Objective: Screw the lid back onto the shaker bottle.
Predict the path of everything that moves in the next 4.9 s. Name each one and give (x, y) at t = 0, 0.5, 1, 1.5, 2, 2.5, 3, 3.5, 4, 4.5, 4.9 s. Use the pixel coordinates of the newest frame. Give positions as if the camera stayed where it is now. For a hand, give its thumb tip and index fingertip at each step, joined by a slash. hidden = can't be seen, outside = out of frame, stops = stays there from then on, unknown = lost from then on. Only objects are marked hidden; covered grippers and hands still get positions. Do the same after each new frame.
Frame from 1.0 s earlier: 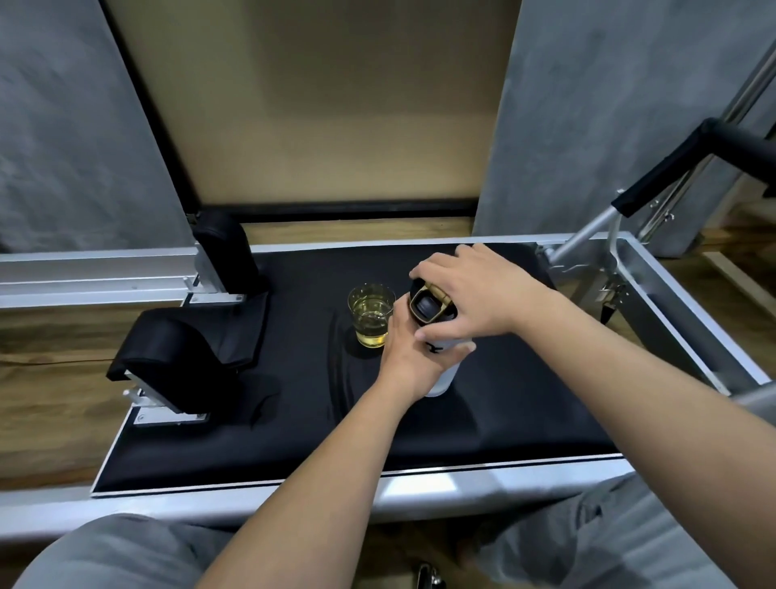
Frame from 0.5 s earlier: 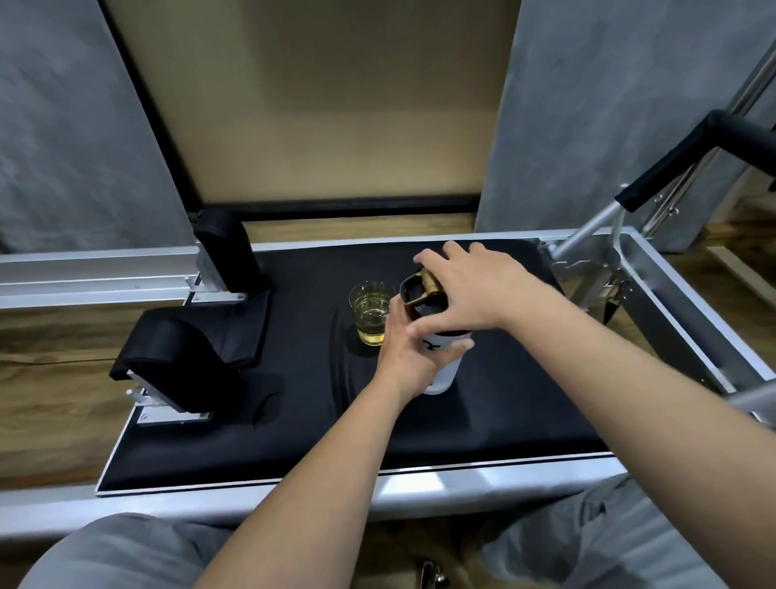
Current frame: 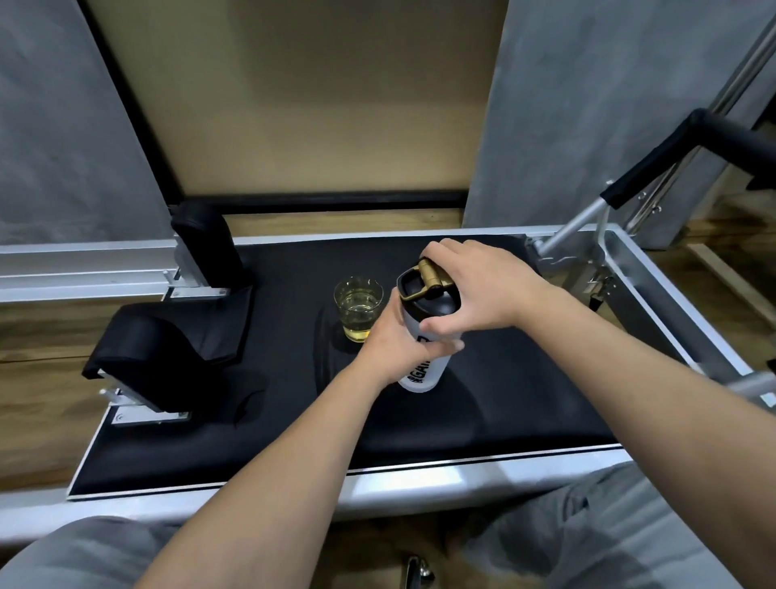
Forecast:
white shaker bottle with black lettering: (424, 352) (427, 353) (424, 361) (425, 362) (427, 362) (428, 363) (425, 364) (421, 362) (421, 361) (425, 359) (441, 329)
black shaker lid with gold flip cap: (429, 291) (430, 291) (425, 302) (425, 301) (424, 298) (422, 298) (415, 298) (412, 298) (410, 299) (418, 296) (436, 266)
left hand: (460, 344)/(424, 290) (453, 353)/(425, 294) (466, 351)/(435, 297) (443, 327)/(432, 302) (433, 301)/(435, 295) (422, 300)/(434, 290) (415, 297)/(426, 289) (413, 310)/(424, 305) (410, 307)/(428, 302) (436, 319)/(424, 318) (442, 274)/(439, 276)
right hand: (422, 329)/(430, 277) (408, 318)/(439, 273) (411, 339)/(417, 272) (408, 328)/(420, 271) (404, 324)/(421, 272) (402, 323)/(420, 275) (394, 322)/(416, 274) (386, 319)/(414, 273) (382, 317)/(415, 277) (386, 315)/(421, 273) (420, 299)/(437, 225)

